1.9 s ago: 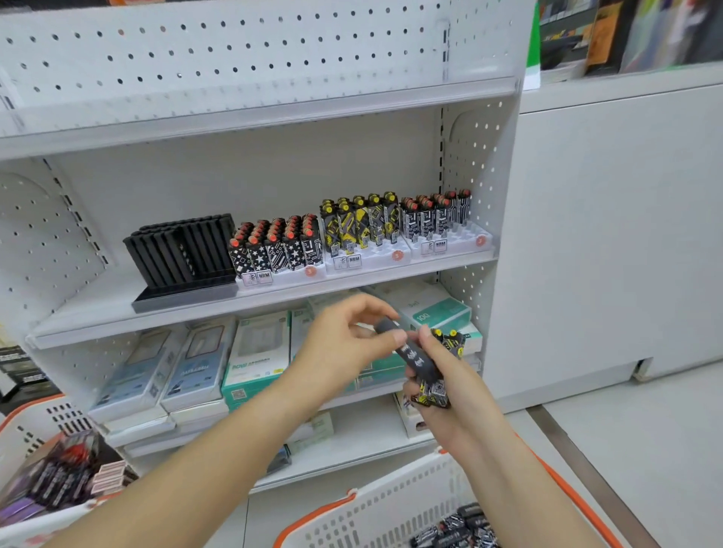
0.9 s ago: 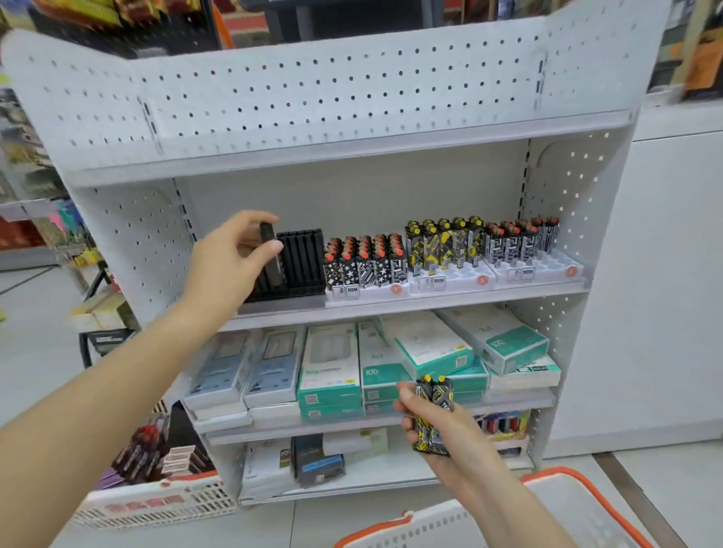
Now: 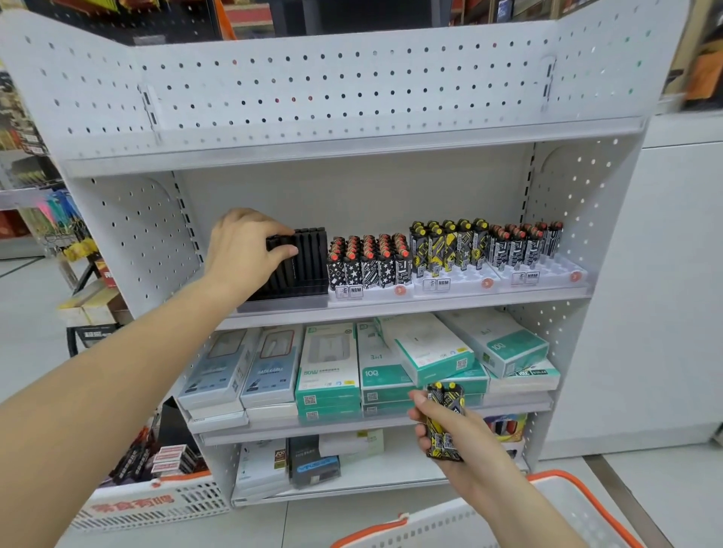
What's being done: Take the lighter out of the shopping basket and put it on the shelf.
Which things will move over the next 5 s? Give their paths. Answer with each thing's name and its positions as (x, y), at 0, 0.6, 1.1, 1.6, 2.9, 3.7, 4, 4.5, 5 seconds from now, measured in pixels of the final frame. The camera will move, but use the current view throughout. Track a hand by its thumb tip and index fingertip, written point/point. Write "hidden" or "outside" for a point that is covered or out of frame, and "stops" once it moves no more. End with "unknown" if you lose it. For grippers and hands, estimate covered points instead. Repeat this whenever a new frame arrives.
yellow and black patterned lighter: (436, 421) (453, 421) (466, 423) (469, 386) (451, 244) stops
yellow and black patterned lighter: (454, 421) (472, 423) (487, 425) (507, 401) (533, 359) (550, 346) (520, 281) (480, 244) (463, 246)
left hand: (293, 245)/(288, 232) (289, 231)/(289, 226) (280, 237)/(288, 229) (464, 354)/(471, 344) (465, 226)/(455, 211) (446, 245)/(448, 223) (452, 292)/(452, 256) (430, 336)/(443, 289) (429, 333)/(445, 287)
right hand: (409, 398)/(404, 399) (446, 391)/(424, 390) (456, 392)/(438, 392) (466, 385)/(464, 350) (522, 351)/(519, 338) (539, 337)/(549, 305) (510, 266)/(527, 249) (479, 233)/(473, 221) (460, 231)/(461, 219)

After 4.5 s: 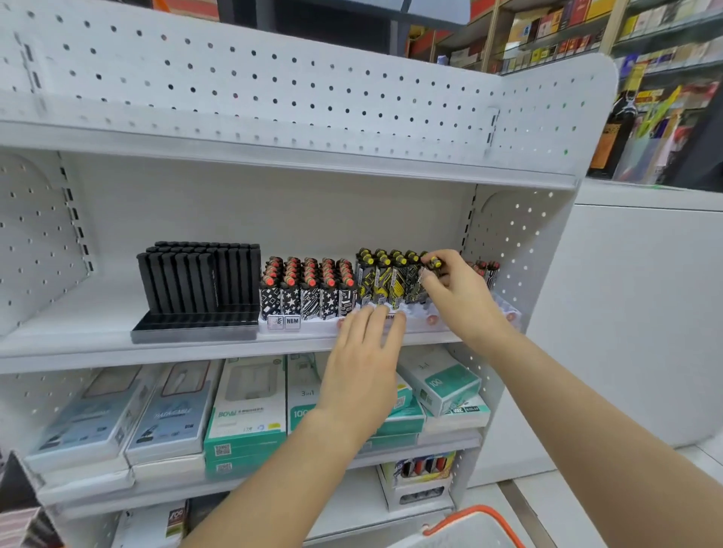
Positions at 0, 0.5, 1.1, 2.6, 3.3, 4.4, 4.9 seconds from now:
yellow and black patterned lighter: (429, 279) (412, 279) (418, 292) hidden hidden hidden hidden
left hand: (372, 374)/(389, 323) (371, 371)/(391, 321) (381, 372)/(399, 312) outside outside outside outside
right hand: (429, 267)/(423, 254) (410, 263)/(411, 250) (467, 339)/(464, 310) outside outside outside outside

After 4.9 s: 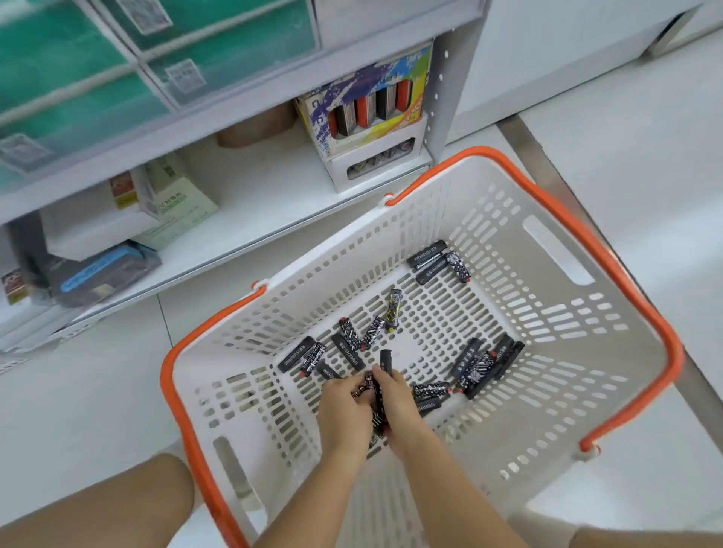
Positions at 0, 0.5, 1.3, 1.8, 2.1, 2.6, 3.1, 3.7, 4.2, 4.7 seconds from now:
striped lighter with red button: hidden (342, 421) (153, 175) hidden hidden hidden hidden hidden hidden hidden
left hand: (367, 386)/(362, 368) (347, 398)/(341, 381) unknown
right hand: (370, 369)/(365, 373) (334, 389)/(344, 378) (258, 253)/(247, 157) unknown

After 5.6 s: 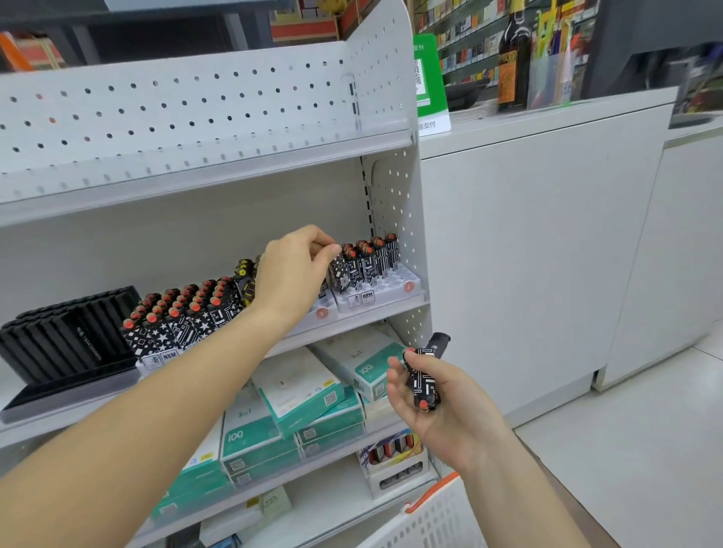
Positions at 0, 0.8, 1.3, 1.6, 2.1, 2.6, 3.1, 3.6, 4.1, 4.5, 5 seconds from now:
dotted lighter with red button: (337, 269) (347, 274) (357, 274) hidden hidden hidden hidden hidden hidden hidden hidden
geometric patterned lighter with red button: (423, 381) (446, 370) (442, 376) (384, 276) (384, 257) (383, 258) (387, 259) (386, 262) hidden hidden hidden
star patterned lighter with red button: hidden hidden hidden (434, 379) (447, 359) (461, 356) (455, 345) (423, 370) (355, 267) (358, 272) (352, 278)
black lighter with white lettering: (434, 349) (465, 343) (464, 349) (456, 352) (470, 337) (484, 333) (488, 327) (452, 345) (444, 355) (435, 338) (376, 336)
left hand: (336, 243)/(336, 247) (347, 262)/(345, 252) (438, 398)/(443, 370) (376, 263)/(382, 249) (389, 226)/(386, 231) (388, 221)/(385, 225) (400, 234)/(399, 235) (414, 333)/(407, 346) (361, 231)/(354, 230) (363, 248)/(353, 249) (371, 307)/(372, 324)
right hand: (395, 355)/(386, 354) (435, 351)/(423, 352) (433, 356)/(419, 356) (425, 359)/(402, 357) (440, 341)/(418, 337) (452, 339)/(440, 331) (451, 326)/(431, 324) (416, 344)/(400, 336) (428, 343)/(420, 350) (429, 330)/(416, 338) (384, 356)/(376, 328)

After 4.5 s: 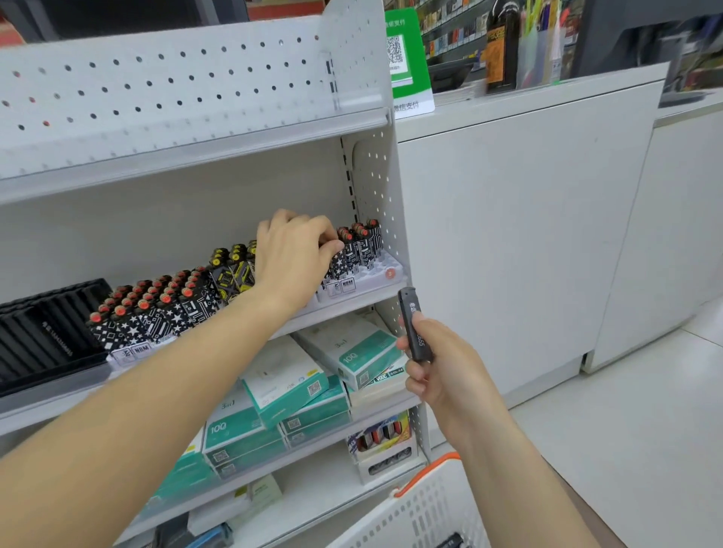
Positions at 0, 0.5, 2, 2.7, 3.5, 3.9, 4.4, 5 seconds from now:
black lighter with white lettering: (415, 324) (352, 324) (51, 323) hidden hidden hidden hidden hidden
left hand: (342, 233)/(333, 235) (346, 294)/(348, 312) (52, 294)/(41, 295) (163, 430)/(163, 442) outside outside outside outside
right hand: (408, 316)/(395, 325) (361, 344)/(354, 316) (211, 479)/(196, 475) (276, 524)/(273, 513) outside outside outside outside

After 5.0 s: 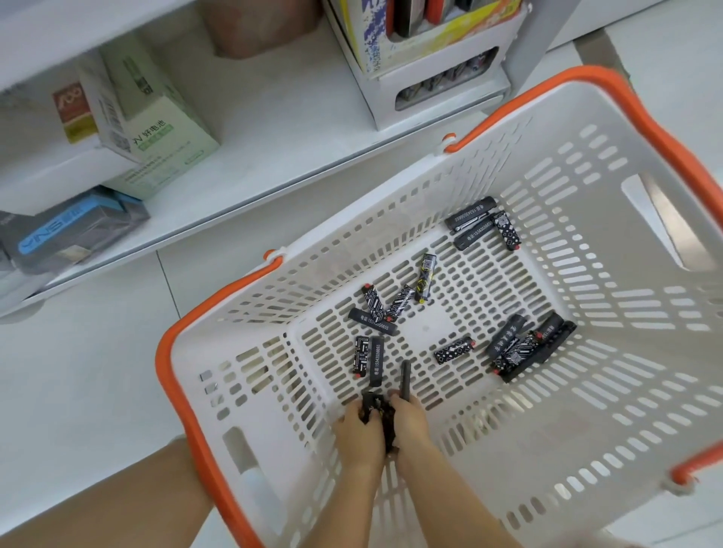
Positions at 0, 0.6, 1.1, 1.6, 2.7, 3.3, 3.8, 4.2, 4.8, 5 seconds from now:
black lighter with white lettering: (367, 408) (373, 389) (366, 381) (277, 506) hidden hidden hidden hidden hidden hidden
slim black lighter: (406, 382) (406, 379) (389, 353) (412, 332) hidden hidden hidden hidden hidden hidden
bunch of star patterned and yellow-black lighters: (386, 421) (393, 428) (388, 436) outside hidden hidden hidden hidden hidden hidden
left hand: (373, 410)/(380, 406) (382, 394)/(386, 392) (373, 386)/(386, 381) (355, 461)/(358, 545) unknown
right hand: (391, 400)/(384, 392) (392, 396)/(378, 398) (376, 376)/(358, 370) (332, 402)/(313, 387) unknown

